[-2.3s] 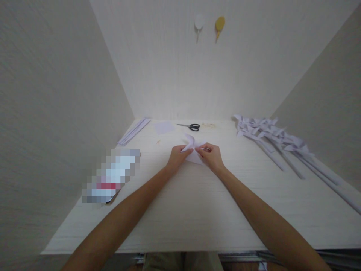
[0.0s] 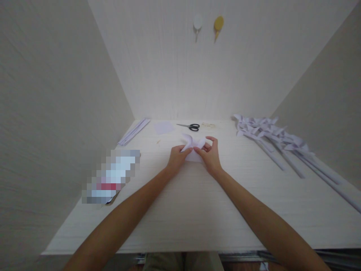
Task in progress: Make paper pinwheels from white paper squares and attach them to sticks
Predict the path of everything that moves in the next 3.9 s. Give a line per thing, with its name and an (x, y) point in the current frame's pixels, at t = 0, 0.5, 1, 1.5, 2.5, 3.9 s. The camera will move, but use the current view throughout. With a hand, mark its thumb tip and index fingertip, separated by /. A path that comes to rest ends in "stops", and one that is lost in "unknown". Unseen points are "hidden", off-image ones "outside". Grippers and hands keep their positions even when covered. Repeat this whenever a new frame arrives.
white paper pinwheel: (193, 148) (196, 151) (199, 161) (199, 161) (191, 147) (194, 150)
left hand: (192, 149)/(193, 150) (196, 151)/(196, 152) (195, 161)/(194, 164) (195, 161)/(194, 164) (189, 147)/(189, 146) (192, 150)/(194, 151)
right hand: (196, 148)/(206, 138) (199, 151)/(205, 139) (199, 161)/(199, 146) (199, 161)/(200, 145) (202, 154)/(201, 151) (196, 150)/(198, 152)

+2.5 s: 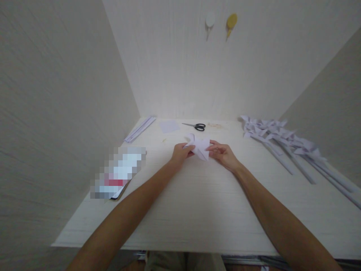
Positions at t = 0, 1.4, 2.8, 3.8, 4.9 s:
left hand: (196, 146)/(196, 146) (199, 149)/(201, 151) stops
right hand: (210, 154)/(208, 150) (203, 150)/(205, 152) (202, 150)/(206, 154) (202, 150)/(205, 153) (205, 152)/(211, 139)

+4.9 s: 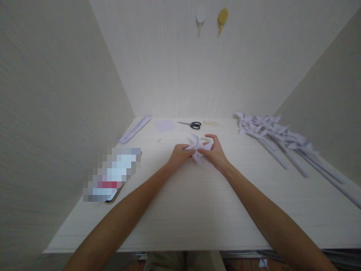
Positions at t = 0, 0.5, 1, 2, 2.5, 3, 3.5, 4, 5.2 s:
white paper pinwheel: (197, 149) (198, 149) (197, 148) (196, 147) (197, 147) (192, 154) (190, 162) (191, 160) (194, 142)
tiny pale fastener piece: (160, 139) (160, 139) (160, 139) (160, 139) (160, 139) (160, 139) (158, 139) (167, 131) hidden
left hand: (195, 150)/(196, 152) (195, 151)/(195, 153) (197, 148)/(196, 152) (195, 148)/(195, 152) (194, 148)/(195, 149) (188, 155)/(193, 151) (184, 160)/(191, 157) (186, 159)/(192, 155) (192, 146)/(191, 147)
right hand: (199, 150)/(206, 137) (199, 150)/(208, 137) (199, 147)/(209, 138) (199, 147)/(208, 138) (220, 137)/(215, 140) unknown

